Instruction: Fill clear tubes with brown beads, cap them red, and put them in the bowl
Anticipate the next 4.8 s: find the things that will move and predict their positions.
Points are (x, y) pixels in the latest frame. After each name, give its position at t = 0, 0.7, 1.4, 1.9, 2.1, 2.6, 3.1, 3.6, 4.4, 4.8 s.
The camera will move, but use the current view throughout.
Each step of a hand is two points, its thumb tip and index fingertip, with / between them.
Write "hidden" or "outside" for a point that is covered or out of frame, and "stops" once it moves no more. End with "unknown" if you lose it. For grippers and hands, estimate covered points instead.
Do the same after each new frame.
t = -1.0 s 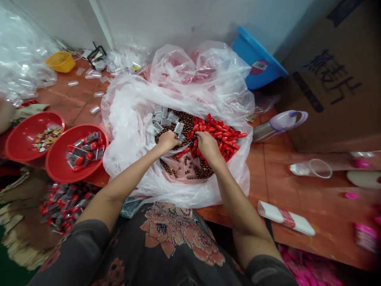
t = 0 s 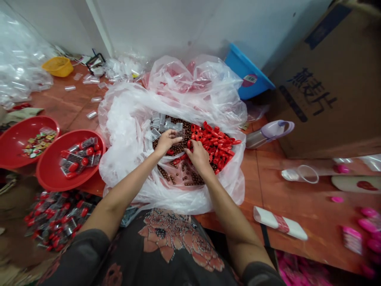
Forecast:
clear plastic tube: (177, 135) (179, 159) (184, 172) (185, 175) (184, 174) (185, 176) (186, 176) (181, 174) (179, 177) (179, 173)
red plastic cap: (190, 145) (196, 153) (201, 161) (194, 162) (193, 163) (194, 167) (193, 169) (189, 170) (186, 172) (186, 168)
left hand: (184, 138)/(178, 135) (181, 166)/(181, 155) (184, 178)/(188, 166) (179, 179)/(188, 167) (182, 183)/(190, 167) (185, 183)/(189, 167) (187, 183)/(188, 166) (187, 177)/(186, 165) (185, 178)/(186, 167) (184, 175)/(180, 153)
right hand: (186, 148)/(190, 139) (200, 154)/(205, 153) (208, 164)/(211, 162) (200, 167)/(205, 163) (199, 169)/(202, 164) (198, 174)/(202, 172) (198, 173)/(202, 173) (198, 183)/(193, 170) (195, 174)/(197, 164) (175, 185)/(185, 159)

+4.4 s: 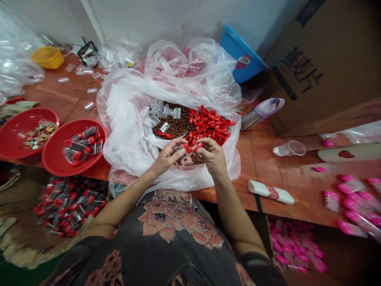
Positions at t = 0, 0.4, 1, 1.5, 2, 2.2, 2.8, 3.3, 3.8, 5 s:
clear plastic tube: (181, 150) (181, 149) (177, 159) (173, 161) hidden hidden hidden hidden hidden hidden
red plastic cap: (187, 148) (186, 145) (179, 150) (175, 152) hidden hidden hidden hidden hidden hidden
clear plastic tube: hidden hidden hidden hidden (177, 113) (177, 113) (177, 113) (174, 121) (171, 126) (177, 144)
red plastic cap: hidden hidden hidden hidden hidden hidden hidden (191, 120) (188, 125) (195, 134)
left hand: (186, 150)/(186, 143) (185, 149)/(180, 132) (177, 137)/(185, 139) (176, 144)/(177, 138) unknown
right hand: (195, 148)/(196, 140) (177, 161)/(185, 138) (173, 166)/(176, 145) (167, 171)/(172, 153) (184, 148)/(182, 142) (187, 140)/(185, 139) (197, 135)/(194, 132) (192, 123)/(192, 122) (189, 127)/(189, 124) (189, 139)/(190, 136)

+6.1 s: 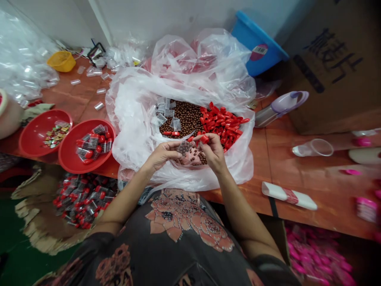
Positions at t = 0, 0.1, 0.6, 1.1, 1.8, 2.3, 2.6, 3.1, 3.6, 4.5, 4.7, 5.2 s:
clear plastic tube: (184, 148) (183, 147) (182, 143) (184, 143) (187, 148) (187, 149) (183, 147) (178, 143) (183, 147) (186, 152) stops
red plastic cap: (204, 139) (202, 139) (205, 133) (200, 134) (203, 137) (206, 140) (213, 141) (201, 138) (193, 139) (197, 142) (197, 142) (190, 146)
left hand: (182, 156)/(187, 143) (182, 155)/(186, 142) (183, 151)/(182, 138) (184, 151)/(184, 138) (184, 148)/(188, 144) (185, 148)/(189, 144) (183, 147)/(186, 142) (176, 143)/(178, 139) (179, 147)/(181, 141) (183, 154)/(186, 147) (182, 153)/(186, 147) (184, 158)/(187, 148)
right hand: (201, 142)/(202, 139) (200, 142)/(200, 139) (203, 138)/(202, 133) (201, 138)/(199, 128) (198, 140)/(194, 138) (201, 143)/(197, 140) (205, 142)/(201, 140) (201, 141)/(198, 134) (196, 143)/(192, 136) (196, 147)/(195, 137) (197, 147)/(196, 137) (192, 156)/(188, 143)

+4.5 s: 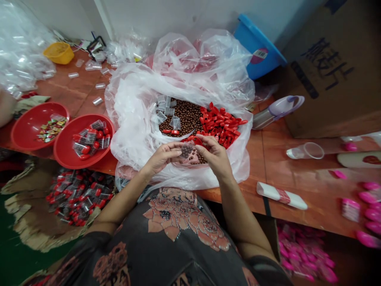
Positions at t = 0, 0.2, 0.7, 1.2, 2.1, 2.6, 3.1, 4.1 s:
clear plastic tube: (186, 150) (187, 151) (186, 153) (185, 158) (184, 158) (183, 160) hidden hidden
red plastic cap: (197, 141) (197, 141) (191, 144) (188, 148) (186, 148) (184, 151) hidden hidden
left hand: (183, 152)/(186, 145) (182, 151)/(186, 145) (185, 156)/(187, 146) (185, 139)/(195, 143) (179, 133)/(196, 148) (185, 142)/(190, 152) (80, 110)/(86, 117) (181, 126)/(178, 125)
right hand: (197, 146)/(195, 136) (198, 145)/(197, 136) (192, 154)/(189, 141) (181, 164)/(183, 145) (179, 167)/(184, 141) (176, 165)/(181, 146) (192, 146)/(189, 138) (191, 144)/(188, 142)

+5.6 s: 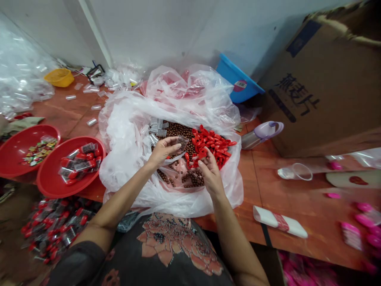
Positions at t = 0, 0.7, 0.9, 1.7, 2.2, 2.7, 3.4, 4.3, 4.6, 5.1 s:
clear plastic tube: (182, 143) (178, 161) (179, 162) (177, 169) (176, 171) (177, 174) (174, 181) (150, 174) hidden hidden
red plastic cap: (201, 156) (190, 152) (187, 154) (186, 161) (183, 166) (186, 168) (179, 171) (152, 164) hidden hidden
left hand: (182, 145)/(181, 139) (178, 165)/(181, 158) (179, 168)/(182, 162) (179, 174)/(182, 166) (180, 176)/(182, 168) (183, 179)/(183, 170) (177, 162)/(186, 163) (148, 156)/(156, 155) (68, 137)/(76, 141) (160, 147)/(162, 149)
right hand: (199, 159)/(205, 146) (191, 156)/(190, 153) (188, 159)/(186, 156) (190, 163)/(184, 157) (185, 171)/(180, 164) (181, 181)/(186, 166) (188, 171)/(188, 160) (166, 187)/(171, 162) (183, 174)/(180, 164) (167, 157)/(164, 155)

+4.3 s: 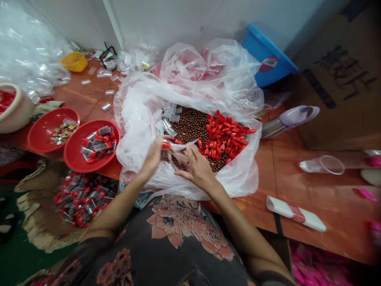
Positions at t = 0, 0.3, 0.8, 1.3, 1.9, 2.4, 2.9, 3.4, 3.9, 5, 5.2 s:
clear plastic tube: hidden hidden hidden (187, 127) (192, 123) (196, 124) (196, 122) (188, 135) (185, 138) (191, 154) (191, 155)
red plastic cap: hidden (179, 141) (184, 141) (189, 141) (203, 157) (202, 157) (206, 156) (205, 153) (204, 147) (206, 149) (206, 150)
left hand: (163, 137)/(170, 137) (89, 116)/(95, 120) (172, 132)/(174, 134) (189, 130)/(186, 125) (198, 126)/(196, 122) (198, 127)/(196, 125) (199, 126)/(195, 121) (188, 140)/(185, 132) (186, 146)/(185, 137) (190, 162)/(193, 152) (191, 162)/(194, 152)
right hand: (178, 170)/(184, 145) (195, 159)/(193, 150) (179, 142)/(176, 141) (191, 149)/(188, 142) (202, 158)/(198, 154) (199, 161)/(197, 158) (204, 158)/(203, 155) (203, 155)/(204, 152) (204, 151)/(205, 147) stops

